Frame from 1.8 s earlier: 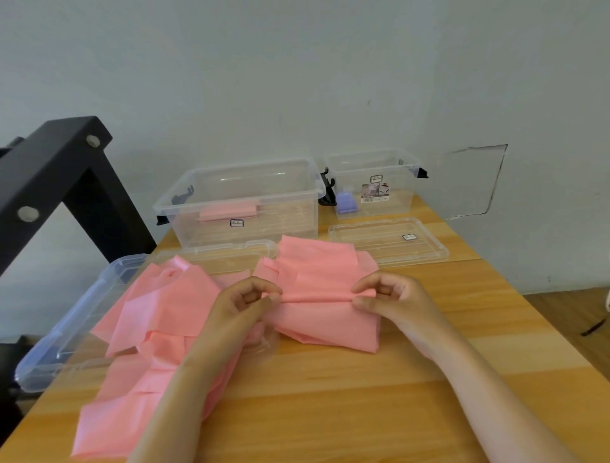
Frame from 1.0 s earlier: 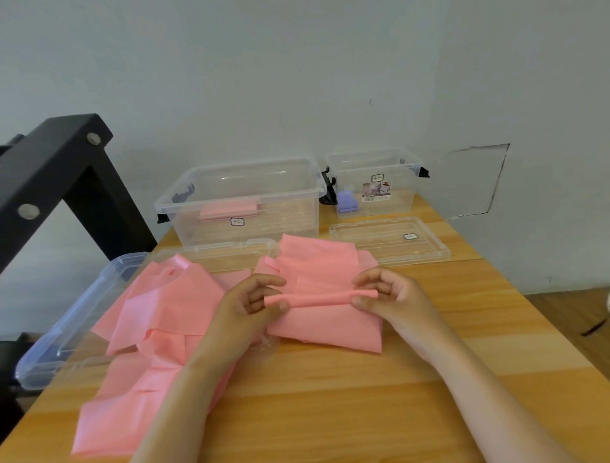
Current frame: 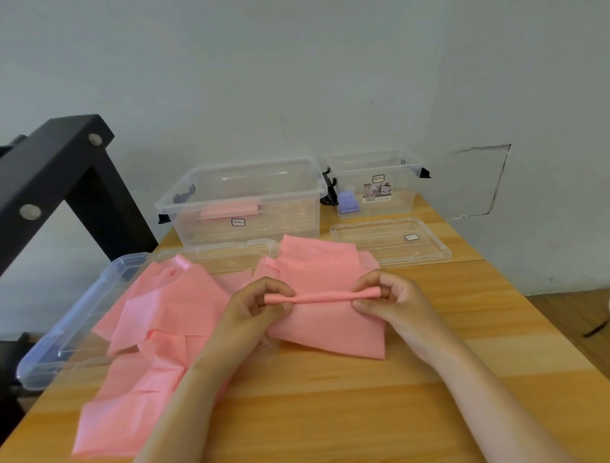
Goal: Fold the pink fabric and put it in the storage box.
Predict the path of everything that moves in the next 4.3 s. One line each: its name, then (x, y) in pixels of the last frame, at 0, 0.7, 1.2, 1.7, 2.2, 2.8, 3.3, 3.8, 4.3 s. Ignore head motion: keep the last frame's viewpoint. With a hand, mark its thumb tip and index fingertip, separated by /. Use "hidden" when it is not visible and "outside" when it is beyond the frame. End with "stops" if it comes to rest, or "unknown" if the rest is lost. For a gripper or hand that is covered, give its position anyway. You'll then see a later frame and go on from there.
left hand: (287, 301)/(290, 299) (291, 300)/(288, 300) (286, 288)/(285, 291) (284, 289)/(281, 292) (285, 289)/(285, 296) (289, 305)/(286, 290) (281, 295)/(281, 292) (286, 303)/(284, 295) (278, 288)/(287, 287)
right hand: (349, 302)/(353, 293) (347, 302)/(351, 294) (356, 285)/(371, 283) (357, 285)/(369, 280) (358, 286)/(357, 277) (357, 289)/(361, 278) (357, 286)/(357, 291) (353, 296)/(354, 281) (358, 286)/(355, 286)

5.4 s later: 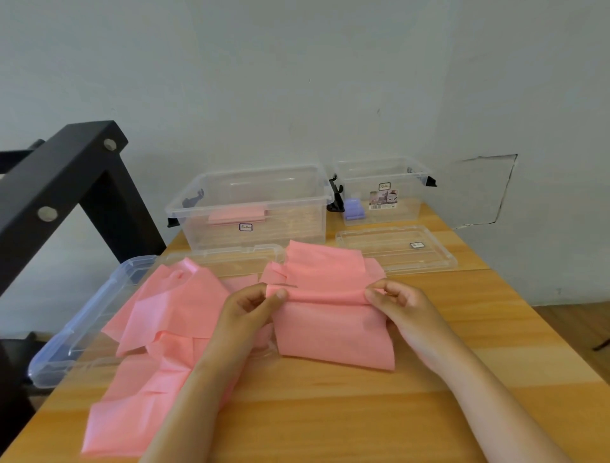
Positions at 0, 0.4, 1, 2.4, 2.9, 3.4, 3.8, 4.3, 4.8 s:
left hand: (288, 287)/(283, 300) (286, 285)/(281, 301) (283, 283)/(282, 291) (290, 305)/(295, 295) (290, 297)/(288, 293) (293, 310)/(289, 287) (284, 297)/(287, 299) (289, 300)/(286, 296) (290, 301)/(291, 297)
right hand: (363, 290)/(358, 300) (360, 292)/(361, 293) (359, 300)/(356, 300) (362, 299)/(367, 296) (365, 291)/(360, 294) (362, 306)/(365, 292) (357, 305)/(362, 298) (355, 311)/(360, 298) (355, 304)/(358, 297)

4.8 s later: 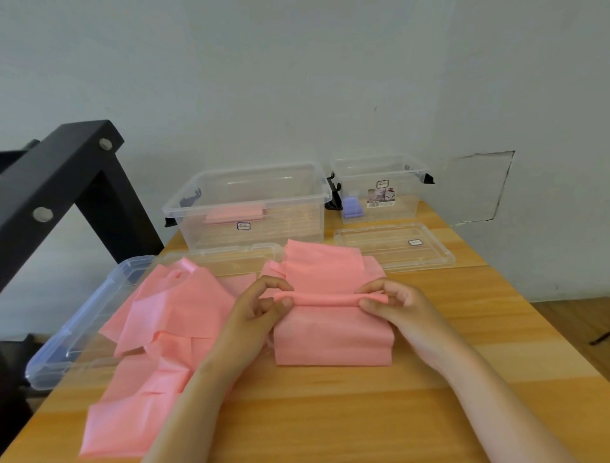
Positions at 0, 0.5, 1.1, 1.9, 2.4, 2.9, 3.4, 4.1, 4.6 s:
left hand: (289, 300)/(290, 295) (292, 303)/(293, 298) (292, 308)/(292, 301) (300, 313)/(294, 302) (297, 307)/(292, 296) (301, 306)/(301, 305) (305, 310)/(304, 301) (307, 310)/(301, 300) (308, 311)/(295, 292)

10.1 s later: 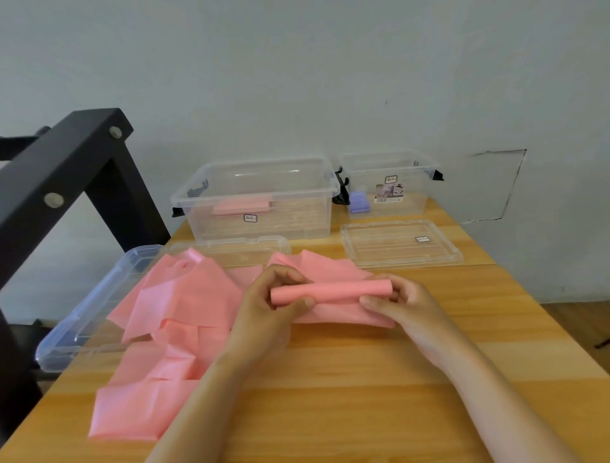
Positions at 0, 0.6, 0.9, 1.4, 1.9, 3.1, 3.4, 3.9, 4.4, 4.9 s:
pink fabric strip: (332, 292) (331, 298) (333, 300) (332, 301) (336, 297) (339, 299) (335, 299) (341, 300) (335, 298) (334, 297)
left hand: (314, 300)/(303, 285) (311, 305)/(300, 284) (317, 302)/(310, 291) (319, 303)/(307, 285) (321, 308)/(315, 286) (307, 291)/(313, 289) (309, 296)/(307, 278) (318, 301)/(320, 295) (312, 298)/(306, 286) (307, 286)/(301, 286)
right hand: (359, 300)/(358, 281) (355, 302)/(354, 294) (354, 305)/(358, 289) (356, 299)/(357, 297) (357, 299)/(362, 287) (360, 299)/(364, 285) (354, 297)/(360, 292) (352, 305)/(363, 285) (353, 302)/(360, 285) (356, 292)/(355, 287)

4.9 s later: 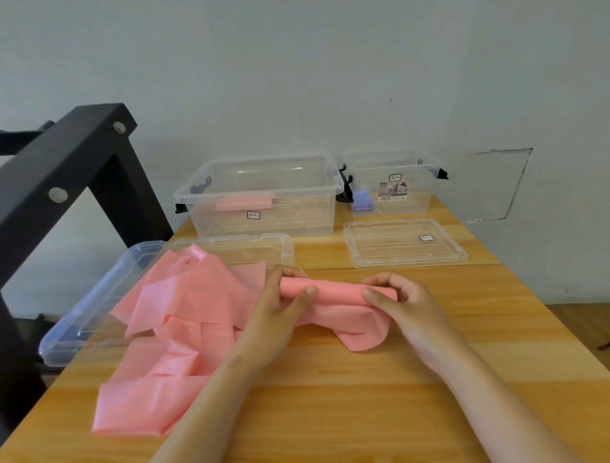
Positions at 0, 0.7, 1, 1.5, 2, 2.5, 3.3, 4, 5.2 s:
left hand: (311, 284)/(305, 283) (302, 278)/(298, 290) (303, 276)/(302, 287) (311, 291)/(301, 277) (312, 287)/(305, 277) (309, 291)/(309, 284) (313, 289)/(306, 279) (316, 295)/(298, 273) (312, 297)/(305, 281)
right hand: (360, 290)/(359, 285) (360, 305)/(356, 281) (357, 299)/(363, 284) (361, 304)/(366, 277) (365, 289)/(365, 275) (360, 295)/(365, 284) stops

